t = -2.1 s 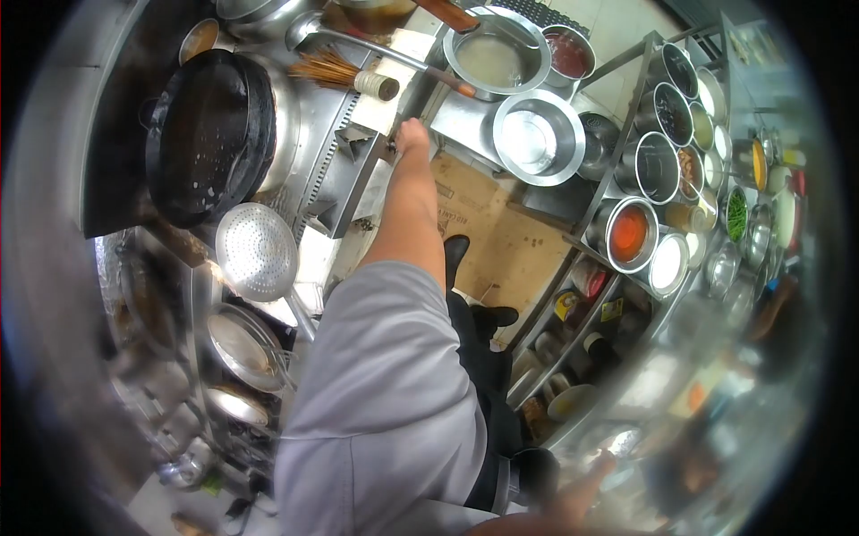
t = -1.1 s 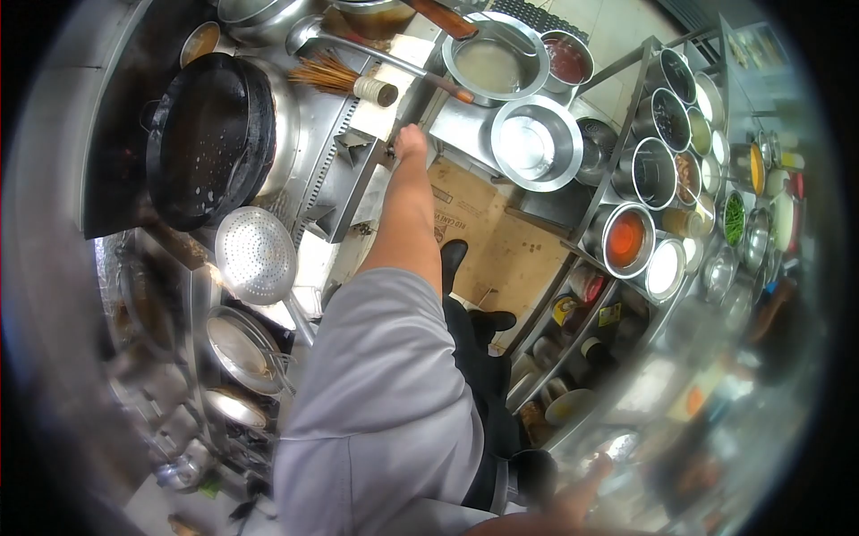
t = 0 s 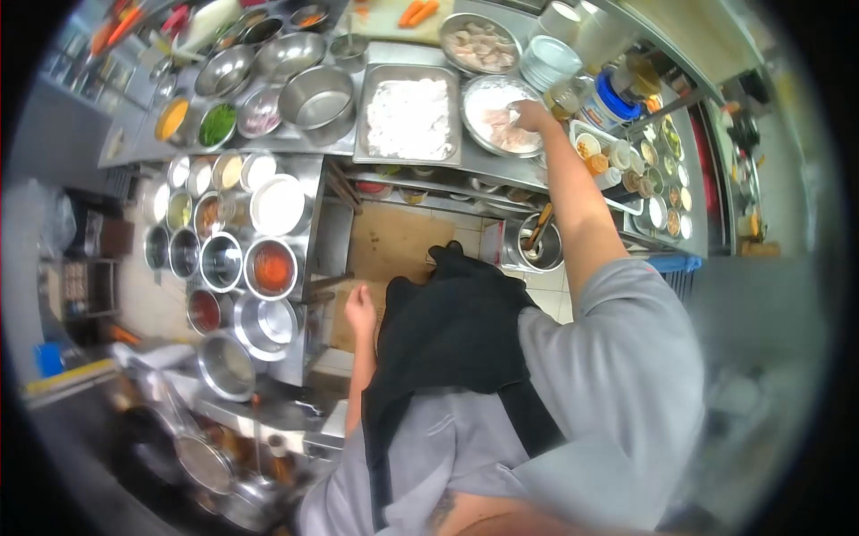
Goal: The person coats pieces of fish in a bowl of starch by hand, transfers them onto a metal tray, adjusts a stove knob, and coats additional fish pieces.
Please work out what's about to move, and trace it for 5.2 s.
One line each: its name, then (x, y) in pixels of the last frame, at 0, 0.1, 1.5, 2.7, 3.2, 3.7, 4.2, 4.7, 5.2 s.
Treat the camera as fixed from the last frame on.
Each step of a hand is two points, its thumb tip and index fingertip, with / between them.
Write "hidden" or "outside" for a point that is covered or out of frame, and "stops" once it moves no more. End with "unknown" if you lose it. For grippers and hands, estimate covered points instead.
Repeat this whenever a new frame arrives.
first handful of fish pieces: (507, 129) (509, 129) (502, 131) (505, 122) (499, 120) (506, 106) (499, 107) (488, 116) (502, 105)
left hand: (365, 288)/(364, 287) (379, 260)/(378, 258) (469, 117)/(458, 106) stops
right hand: (512, 124)/(508, 107) (512, 132)/(508, 110) (503, 101)/(503, 94) (508, 100)/(511, 87) (501, 130)/(506, 100) (507, 109)/(517, 92) (504, 118)/(508, 94) (491, 129)/(492, 102) (506, 122)/(506, 90)

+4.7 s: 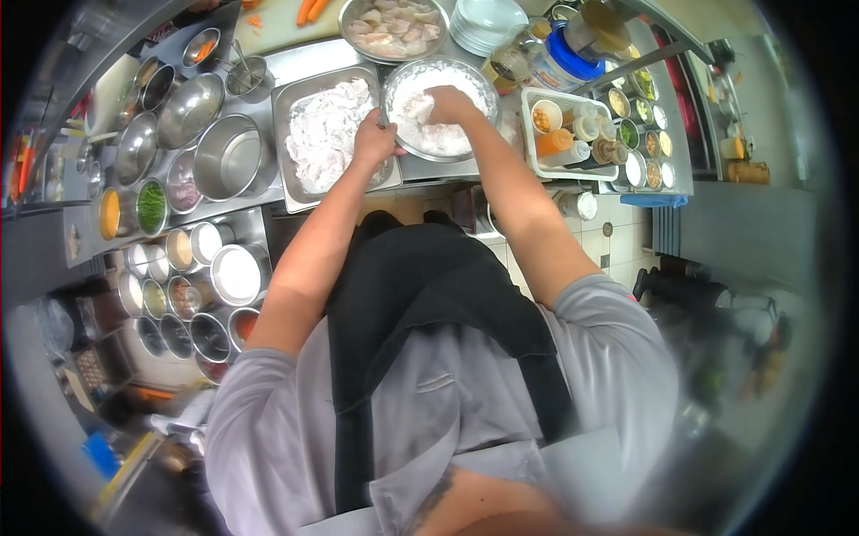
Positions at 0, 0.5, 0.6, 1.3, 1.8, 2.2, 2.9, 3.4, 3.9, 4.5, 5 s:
first handful of fish pieces: (421, 110) (434, 99) (428, 109) (436, 98) (428, 118) (439, 86) (434, 94) (441, 89) (451, 87) (428, 113) (447, 80)
right hand: (428, 126)/(424, 90) (442, 121)/(436, 77) (421, 127)/(419, 81) (451, 112)/(436, 78) (441, 131)/(437, 97) (441, 95)/(439, 71) (442, 104)/(431, 83) (446, 98)/(440, 73) (454, 95)/(448, 73) (437, 120)/(426, 95) (446, 91)/(448, 64)

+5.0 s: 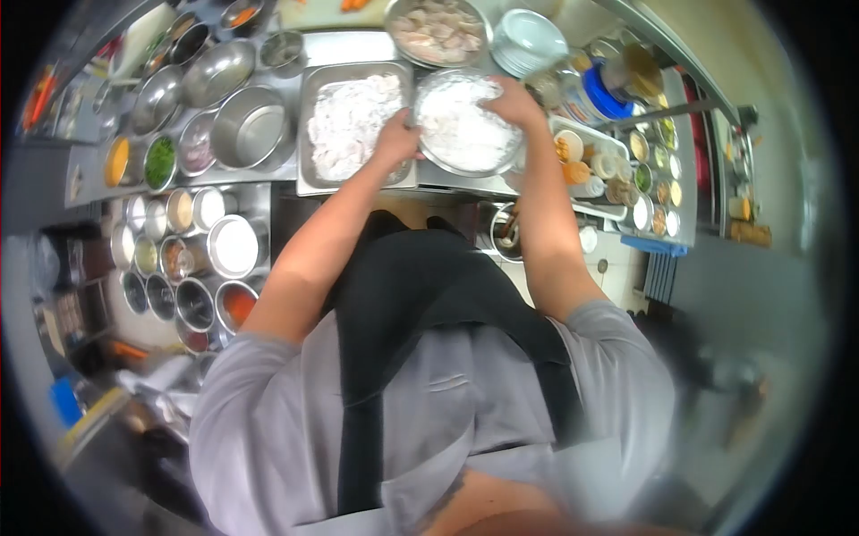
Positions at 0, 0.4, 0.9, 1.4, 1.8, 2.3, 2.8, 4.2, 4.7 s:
first handful of fish pieces: (481, 94) (381, 76) (383, 89) (383, 89) (383, 89) (383, 89) (383, 89) hidden hidden
second handful of fish pieces: hidden hidden (457, 113) (468, 102) (465, 98) (465, 121) (477, 112) (398, 69) (385, 87)
left hand: (422, 128)/(410, 113) (420, 131)/(411, 124) (424, 133)/(419, 137) stops
right hand: (478, 104)/(485, 79) (377, 81)/(376, 61) (457, 121)/(448, 91) (471, 110)/(472, 87) (461, 109)/(475, 87) (471, 140)/(468, 110) (483, 125)/(480, 102) (401, 85)/(399, 65) (483, 130)/(479, 112)

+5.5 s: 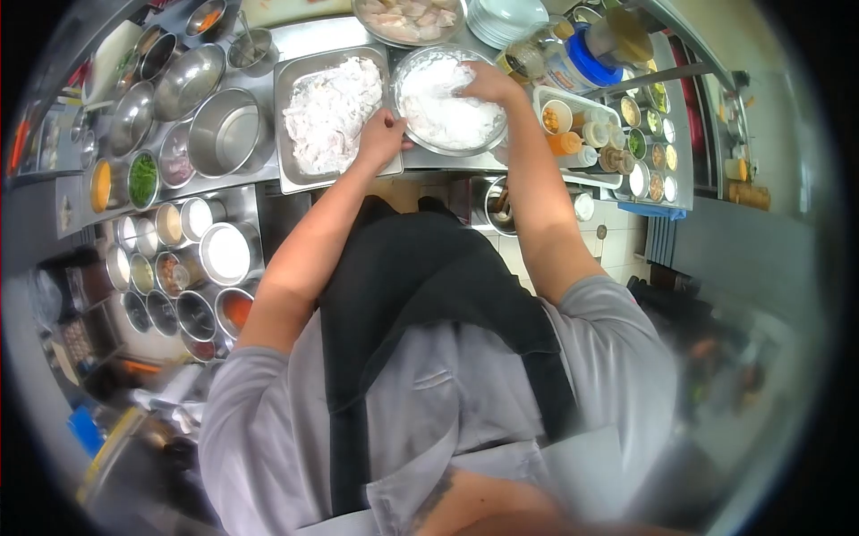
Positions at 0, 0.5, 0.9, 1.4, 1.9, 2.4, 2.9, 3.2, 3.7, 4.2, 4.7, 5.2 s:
third handful of fish pieces: (454, 79) (425, 103) (436, 94) (439, 88) (448, 65) (352, 73) (357, 78) hidden hidden hidden hidden hidden
starch-coated fish pieces: hidden hidden hidden hidden hidden hidden hidden (353, 82) (340, 63) (393, 54) (451, 103) (456, 85)
right hand: (456, 95)/(458, 68) (422, 113)/(424, 93) (431, 107)/(438, 80) (439, 100)/(437, 83) (435, 71)/(433, 66) (340, 78)/(351, 57) (422, 84)/(425, 69) (366, 85)/(348, 78) (340, 67)/(331, 51) (398, 48)/(393, 42) (460, 102)/(447, 90) (454, 90)/(452, 75)

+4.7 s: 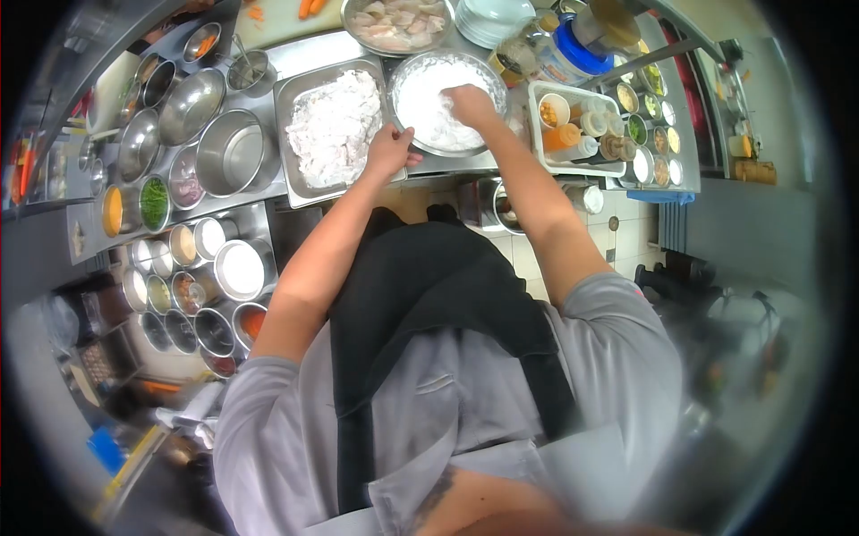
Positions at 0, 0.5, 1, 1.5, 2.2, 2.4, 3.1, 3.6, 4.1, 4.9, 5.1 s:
starch-coated fish pieces: (448, 107) (452, 88) (461, 65) (366, 65) (358, 83) stops
starch-coated fish slice: hidden hidden hidden hidden (456, 105) (441, 123) (455, 118) (427, 100) (445, 74) (387, 68) (449, 85)
right hand: (456, 105)/(443, 94) (449, 94)/(446, 79) (446, 70)/(447, 57) (361, 77)/(361, 61) (459, 116)/(449, 100) (453, 129)/(438, 114) (457, 124)/(453, 113) (424, 108)/(423, 93) (441, 88)/(445, 70) (384, 82)/(384, 61) (440, 95)/(439, 78)

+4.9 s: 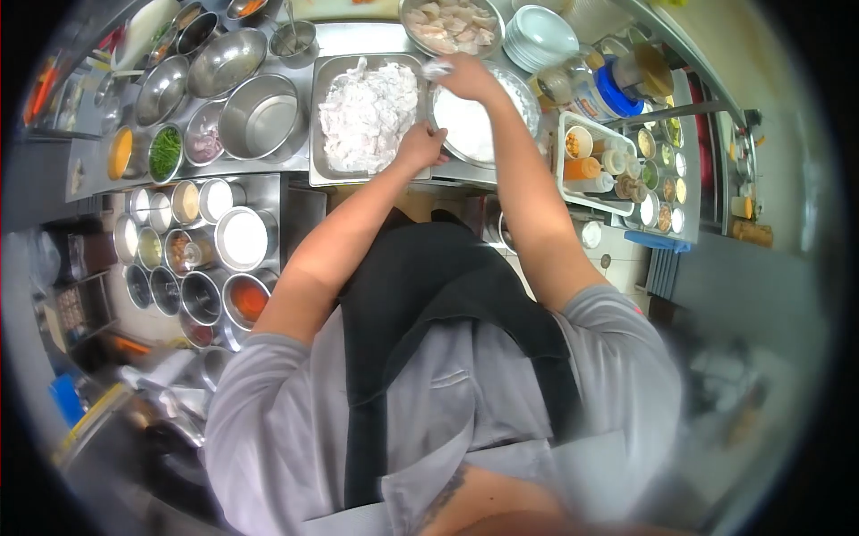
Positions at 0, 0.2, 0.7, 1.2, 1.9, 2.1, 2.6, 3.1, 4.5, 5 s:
starch-coated fish slice: (438, 68) (487, 98) (497, 101) (480, 117) (452, 136) (477, 125) (487, 120) (482, 102) (496, 92) (493, 113)
right hand: (432, 81)/(435, 62) (477, 106)/(479, 90) (496, 108)/(493, 95) (483, 126)/(476, 114) (456, 145)/(449, 121) (488, 130)/(474, 120) (479, 145)/(483, 106) (485, 111)/(475, 95) (504, 98)/(493, 81) (494, 133)/(487, 102)

